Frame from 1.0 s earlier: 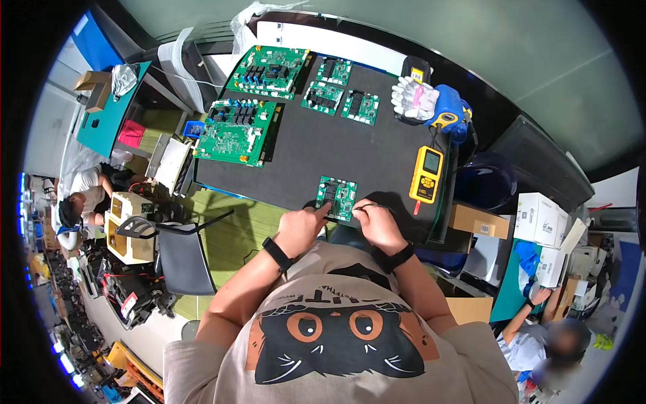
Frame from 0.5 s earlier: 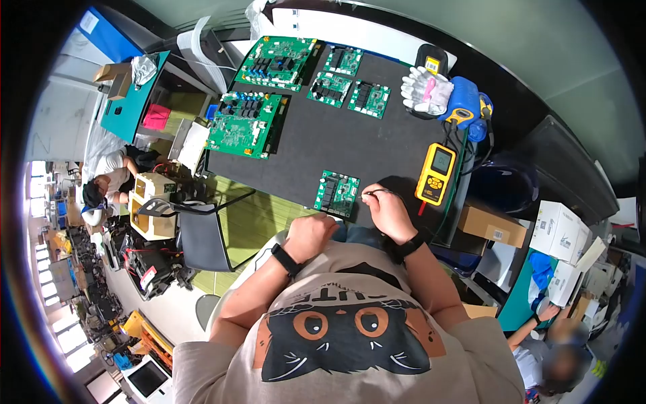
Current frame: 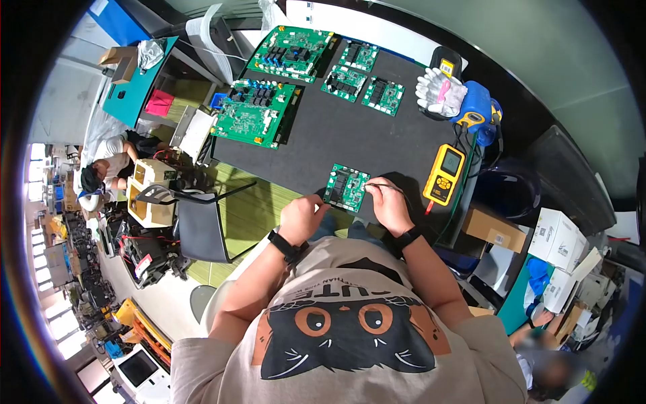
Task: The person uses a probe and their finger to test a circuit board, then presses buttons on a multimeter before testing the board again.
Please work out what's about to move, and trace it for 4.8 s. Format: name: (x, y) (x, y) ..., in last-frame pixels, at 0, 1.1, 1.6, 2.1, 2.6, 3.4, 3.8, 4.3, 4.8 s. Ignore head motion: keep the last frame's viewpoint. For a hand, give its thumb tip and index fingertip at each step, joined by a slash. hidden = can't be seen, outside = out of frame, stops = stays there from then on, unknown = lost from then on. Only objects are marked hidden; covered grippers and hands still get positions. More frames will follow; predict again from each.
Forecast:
thin black probe: (382, 186) (374, 200) (375, 199) (377, 187) (377, 192) (378, 188) (378, 189) (377, 187) (378, 183)
right hand: (371, 186)/(369, 184) (361, 196)/(360, 192) (360, 192)/(360, 190) (365, 186)/(364, 184) (363, 190)/(362, 188) (365, 187)/(364, 184) stops

